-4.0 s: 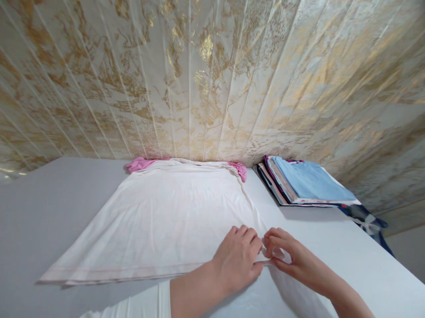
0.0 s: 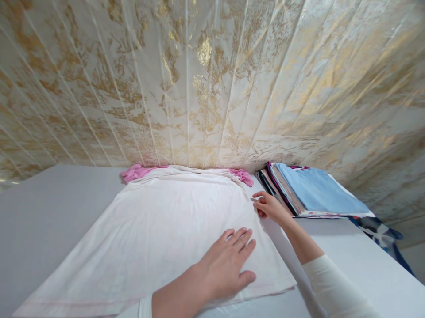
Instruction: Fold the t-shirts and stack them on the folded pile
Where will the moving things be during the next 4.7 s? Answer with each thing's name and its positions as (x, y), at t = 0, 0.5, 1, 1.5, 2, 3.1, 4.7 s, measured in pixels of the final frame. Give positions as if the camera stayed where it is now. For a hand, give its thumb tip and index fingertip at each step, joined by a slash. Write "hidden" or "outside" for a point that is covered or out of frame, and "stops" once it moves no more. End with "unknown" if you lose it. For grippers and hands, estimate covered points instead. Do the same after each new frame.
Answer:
white t-shirt with pink sleeves: (179, 228) (181, 232) (181, 232) (181, 232) (181, 238) (182, 241) (164, 276)
left hand: (259, 277)/(256, 244) (218, 244)/(220, 222) (151, 250)/(159, 226) (64, 294)/(89, 282) outside outside unknown
right hand: (253, 204)/(254, 199) (239, 239)/(241, 218) (242, 239)/(245, 218) (197, 270)/(191, 243) outside outside (239, 280)/(226, 261)

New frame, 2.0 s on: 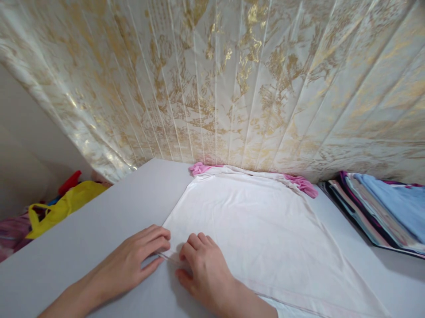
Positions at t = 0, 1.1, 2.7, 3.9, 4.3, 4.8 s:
white t-shirt with pink sleeves: (246, 225) (248, 227) (230, 251) (236, 217) (239, 217) (239, 214)
left hand: (159, 253)/(168, 255) (152, 255)/(160, 266) unknown
right hand: (182, 269)/(183, 261) (185, 266)/(186, 265) (309, 284)/(291, 261) (279, 186)/(271, 182) (270, 186)/(268, 186) (276, 179)/(273, 179)

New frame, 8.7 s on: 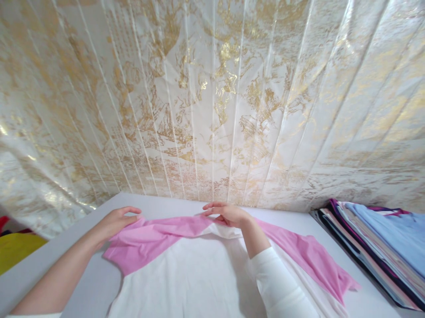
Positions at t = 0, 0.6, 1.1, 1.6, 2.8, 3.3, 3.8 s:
left hand: (142, 216)/(141, 214) (131, 200)/(133, 198) unknown
right hand: (208, 211)/(206, 208) (206, 216)/(204, 206) (207, 215)/(205, 207) (210, 211)/(204, 210) (170, 234)/(180, 216) (176, 229)/(189, 211) (190, 211)/(189, 208)

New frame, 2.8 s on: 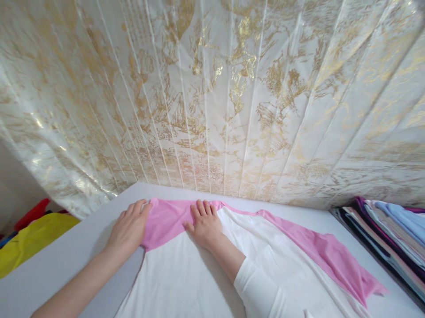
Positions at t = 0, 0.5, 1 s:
left hand: (143, 220)/(153, 211) (165, 218)/(161, 203) (155, 197)/(152, 196)
right hand: (184, 221)/(192, 205) (188, 217)/(200, 201) (202, 201)/(200, 198)

